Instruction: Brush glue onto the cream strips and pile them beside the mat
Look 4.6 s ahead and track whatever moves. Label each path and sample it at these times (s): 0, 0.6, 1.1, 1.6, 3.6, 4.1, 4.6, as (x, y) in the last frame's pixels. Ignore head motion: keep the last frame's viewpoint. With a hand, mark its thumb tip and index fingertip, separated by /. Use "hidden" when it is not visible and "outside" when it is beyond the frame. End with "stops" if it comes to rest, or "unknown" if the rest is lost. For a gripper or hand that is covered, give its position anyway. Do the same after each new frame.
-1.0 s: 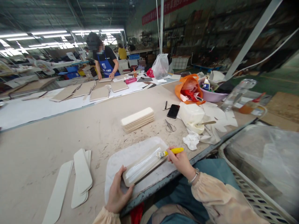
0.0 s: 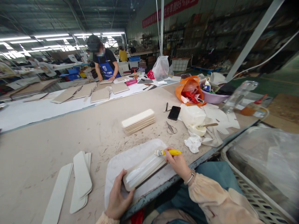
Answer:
yellow-handled glue brush: (168, 152) (175, 152) (182, 149) (189, 146) hidden (173, 153) (168, 151)
thin cream strip: (58, 193) (58, 193) (58, 193) (53, 196) hidden (148, 170) (145, 167)
left hand: (131, 187)/(124, 172) (130, 189)/(124, 172) (122, 191)/(113, 175) (56, 210)/(46, 215) unknown
right hand: (166, 151)/(165, 153) (172, 152)/(171, 155) unknown

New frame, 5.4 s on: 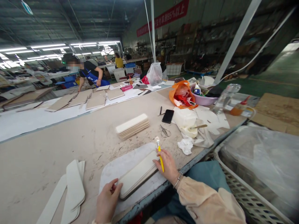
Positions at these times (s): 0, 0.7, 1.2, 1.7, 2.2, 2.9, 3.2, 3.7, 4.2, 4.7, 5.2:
yellow-handled glue brush: (160, 154) (163, 151) (164, 141) (164, 138) (164, 137) (154, 121) (149, 109) (147, 110) (163, 134) (145, 172) (134, 177)
thin cream strip: (139, 172) (139, 171) (141, 171) (142, 172) (143, 171) (130, 145) (129, 124) stops
rounded beige backing board: (141, 179) (141, 177) (144, 176) (147, 177) (146, 176) (132, 149) (130, 127) stops
left hand: (121, 183)/(118, 181) (121, 183)/(117, 185) (121, 187)/(124, 179) (130, 196)/(127, 186) (130, 199)/(129, 186) (116, 160)/(115, 156) (114, 131)/(112, 128) (117, 128)/(114, 123) (120, 177)/(114, 165) (125, 197)/(117, 179) (125, 197)/(112, 178)
right hand: (157, 161)/(157, 157) (158, 157)/(161, 155) (157, 147)/(163, 142) (157, 144)/(162, 140) (157, 143)/(163, 138) (148, 125)/(152, 122) (145, 112)/(147, 110) (144, 113)/(145, 110) (159, 139)/(161, 135) (143, 169)/(142, 175) (133, 174)/(133, 180)

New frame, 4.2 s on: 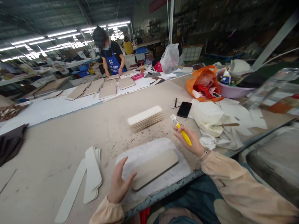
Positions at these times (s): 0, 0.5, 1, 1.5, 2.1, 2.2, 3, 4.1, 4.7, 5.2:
yellow-handled glue brush: (181, 130) (160, 170) (148, 173) (179, 154) (148, 177) (153, 175) (175, 164) (165, 167) (157, 172) (165, 179)
left hand: (134, 170)/(127, 158) (138, 188)/(130, 170) (138, 188)/(125, 169) (138, 186)/(127, 169) (138, 188)/(127, 170) (138, 188)/(127, 170) (138, 187)/(128, 170) (138, 187)/(128, 170) (138, 188)/(128, 170) (138, 191)/(128, 172)
right hand: (176, 135)/(178, 132) (158, 168)/(156, 172) (146, 170)/(147, 175) (177, 153)/(176, 157) (145, 176)/(146, 180) (151, 173)/(152, 177) (172, 163)/(171, 162) (167, 169)/(165, 169) (153, 170)/(154, 177) (163, 181)/(160, 177)

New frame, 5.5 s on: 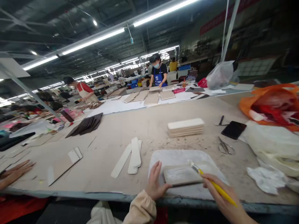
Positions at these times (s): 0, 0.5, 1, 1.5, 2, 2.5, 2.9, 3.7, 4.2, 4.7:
yellow-handled glue brush: (209, 180) (252, 187) (253, 180) (228, 155) (224, 162) (218, 163) (218, 163) (220, 162) (230, 156) (247, 157)
thin cream strip: (121, 161) (124, 159) (107, 151) (187, 169) (190, 169) (187, 172) (187, 171) (186, 171) (194, 168) (210, 180)
rounded beige backing board: (188, 174) (188, 174) (188, 174) (188, 174) (188, 174) (188, 174) (188, 174) (188, 174) (195, 173) (210, 182)
left hand: (168, 184)/(161, 163) (121, 167)/(116, 169) (115, 162)/(112, 166) (175, 172)/(171, 171) (173, 166)/(170, 160) (174, 171)/(167, 163) (173, 171)/(166, 165) (171, 170)/(164, 165) (186, 165)/(182, 155) (212, 174)/(209, 176)
right hand: (206, 183)/(202, 176) (245, 187)/(244, 179) (248, 181)/(244, 174) (223, 161)/(222, 157) (218, 167)/(219, 164) (212, 168)/(213, 164) (212, 170)/(213, 164) (212, 170)/(215, 163) (218, 161)/(223, 158) (235, 160)/(241, 159)

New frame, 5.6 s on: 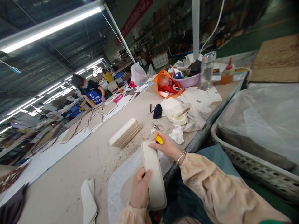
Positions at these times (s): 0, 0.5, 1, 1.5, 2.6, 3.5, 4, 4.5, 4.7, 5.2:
yellow-handled glue brush: (157, 137) (160, 135) (158, 135) (157, 137) (132, 115) (138, 117) (152, 135) (148, 155) (150, 156) (151, 154)
thin cream strip: (154, 175) (155, 171) (154, 170) (152, 172) (116, 133) (122, 131) stops
rounded beige backing board: (156, 175) (158, 171) (157, 171) (154, 173) (116, 135) (123, 134) stops
stack of beige backing boards: (129, 188) (129, 188) (129, 188) (129, 188) (129, 188) (129, 188) (129, 188) (135, 180) stops
left hand: (151, 171)/(154, 168) (154, 180)/(165, 182) (158, 189)/(165, 189) (155, 191)/(161, 190) (105, 140)/(107, 142) (116, 144)/(111, 138) (114, 152)/(109, 145) (132, 206)/(121, 188) (132, 206)/(122, 187) (130, 202)/(122, 187)
right hand: (151, 146)/(155, 140) (153, 141)/(158, 136) (152, 142)/(157, 136) (150, 143)/(155, 137) (128, 119)/(130, 116) (136, 123)/(137, 121) (147, 142)/(150, 138) (151, 170)/(148, 162) (154, 170)/(149, 162) (155, 168)/(149, 159)

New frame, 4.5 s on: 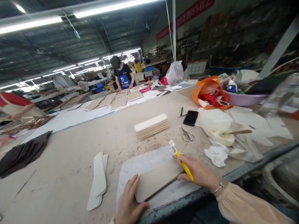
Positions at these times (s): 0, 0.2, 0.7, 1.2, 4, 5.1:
yellow-handled glue brush: (181, 161) (181, 162) (181, 160) (185, 155) (210, 150) (169, 166)
left hand: (144, 203)/(139, 179) (144, 203)/(139, 179) (141, 197)/(138, 178) (144, 198)/(138, 177) (143, 201)/(136, 177) (142, 198)/(134, 176)
right hand: (181, 178)/(180, 168) (183, 180)/(180, 168) (183, 178)/(178, 165) (182, 172)/(181, 161) (216, 146)/(205, 150) (166, 162)/(169, 172)

